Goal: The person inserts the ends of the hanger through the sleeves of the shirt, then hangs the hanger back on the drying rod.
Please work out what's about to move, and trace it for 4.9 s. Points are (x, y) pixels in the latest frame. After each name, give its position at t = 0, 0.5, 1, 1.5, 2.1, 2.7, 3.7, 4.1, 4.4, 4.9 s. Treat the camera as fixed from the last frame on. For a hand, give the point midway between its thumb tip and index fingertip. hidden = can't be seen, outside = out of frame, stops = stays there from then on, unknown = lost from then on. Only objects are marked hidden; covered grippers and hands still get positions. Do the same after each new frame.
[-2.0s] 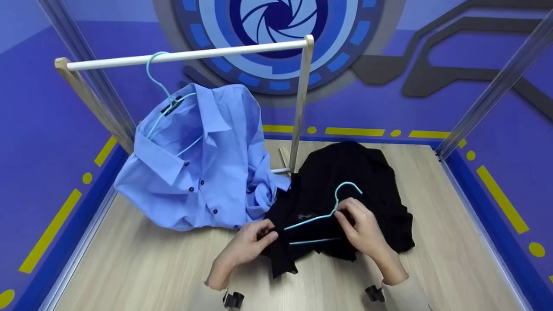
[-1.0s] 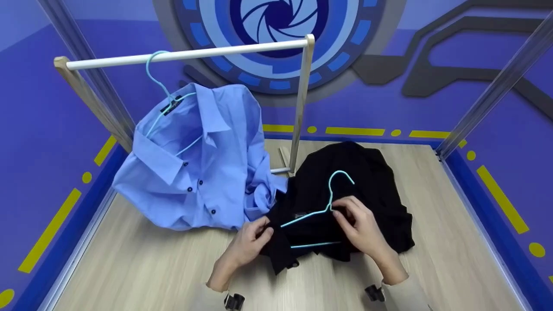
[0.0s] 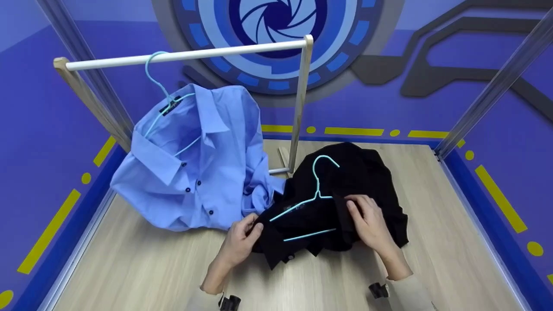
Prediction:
black button-up shirt: (332, 204) (327, 204) (325, 204) (321, 204) (316, 204) (312, 203) (299, 198) (290, 196) (285, 192) (278, 190)
light turquoise hanger: (317, 196) (310, 193) (306, 190) (299, 183) (286, 173) (279, 167) (257, 156) (241, 153) (232, 148) (223, 145)
left hand: (264, 230) (257, 229) (254, 226) (247, 224) (238, 221) (233, 220) (217, 217) (204, 218) (199, 217) (192, 215)
right hand: (349, 204) (355, 202) (360, 199) (364, 199) (363, 201) (360, 203) (357, 208) (354, 211) (353, 214) (351, 218)

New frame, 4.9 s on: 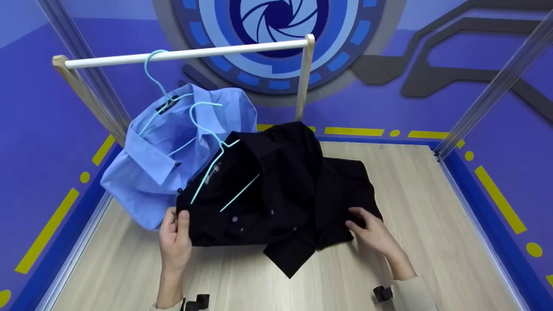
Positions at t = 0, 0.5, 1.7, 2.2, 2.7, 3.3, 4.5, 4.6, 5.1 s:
black button-up shirt: (277, 190) (274, 189) (268, 185) (265, 179) (263, 174) (261, 167) (261, 162) stops
light turquoise hanger: (223, 145) (214, 142) (209, 134) (211, 125) (212, 115) (208, 105) (209, 94) (209, 94) (205, 95)
left hand: (191, 216) (185, 215) (180, 209) (182, 201) (183, 192) (181, 184) (183, 174) stops
right hand: (351, 218) (349, 224) (340, 230) (336, 229) (332, 229) (325, 230) (321, 230) stops

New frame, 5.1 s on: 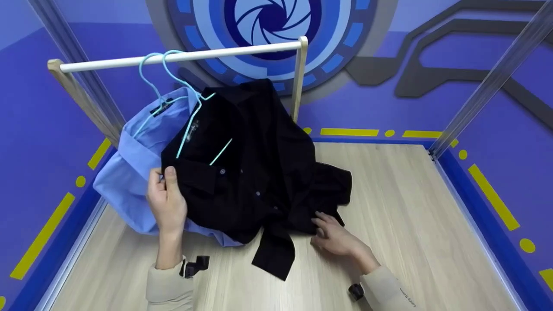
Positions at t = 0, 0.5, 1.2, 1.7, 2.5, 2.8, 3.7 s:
left hand: (177, 175) (175, 176) (171, 178) (170, 180) (169, 191) (181, 198) (216, 207)

